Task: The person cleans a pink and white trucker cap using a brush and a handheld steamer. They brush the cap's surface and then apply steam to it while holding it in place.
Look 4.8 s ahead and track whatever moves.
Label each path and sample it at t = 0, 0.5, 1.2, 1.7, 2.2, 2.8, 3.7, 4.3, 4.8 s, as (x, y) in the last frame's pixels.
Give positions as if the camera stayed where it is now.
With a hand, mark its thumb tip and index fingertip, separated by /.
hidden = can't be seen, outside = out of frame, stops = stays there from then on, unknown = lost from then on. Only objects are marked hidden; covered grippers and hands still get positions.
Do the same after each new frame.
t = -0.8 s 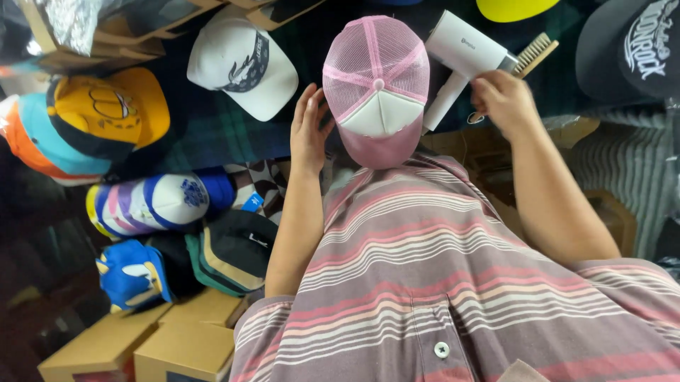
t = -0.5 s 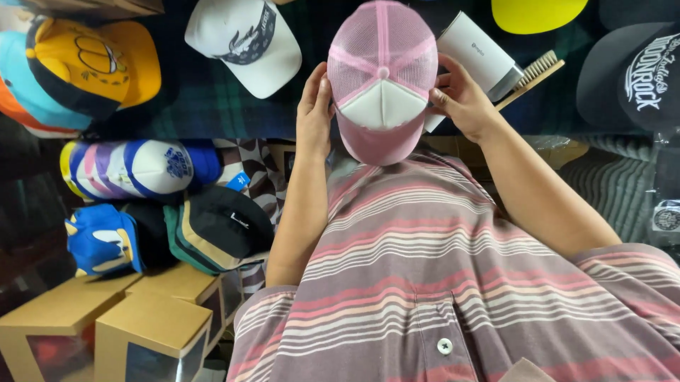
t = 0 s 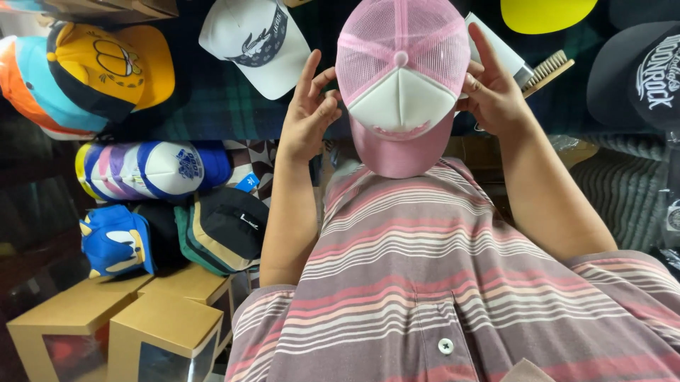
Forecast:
pink and white trucker cap: (402, 80) (386, 92) (397, 140) (393, 111) (383, 112) (386, 110) (401, 125) (380, 105) (246, 158)
left hand: (332, 98)/(318, 54) (323, 106)/(316, 46) (328, 118)/(332, 112) (333, 88)/(336, 79) (332, 90)/(334, 91) (363, 85)/(327, 73) (346, 131)/(366, 124) (317, 128)/(340, 113) (245, 183)/(242, 181)
right hand: (463, 81)/(469, 28) (456, 85)/(446, 60) (471, 125)/(470, 111) (450, 91)/(448, 88) (441, 85)/(445, 83) (439, 63)/(444, 37) (447, 110)/(428, 106) (425, 89)/(396, 82) (279, 162)/(270, 145)

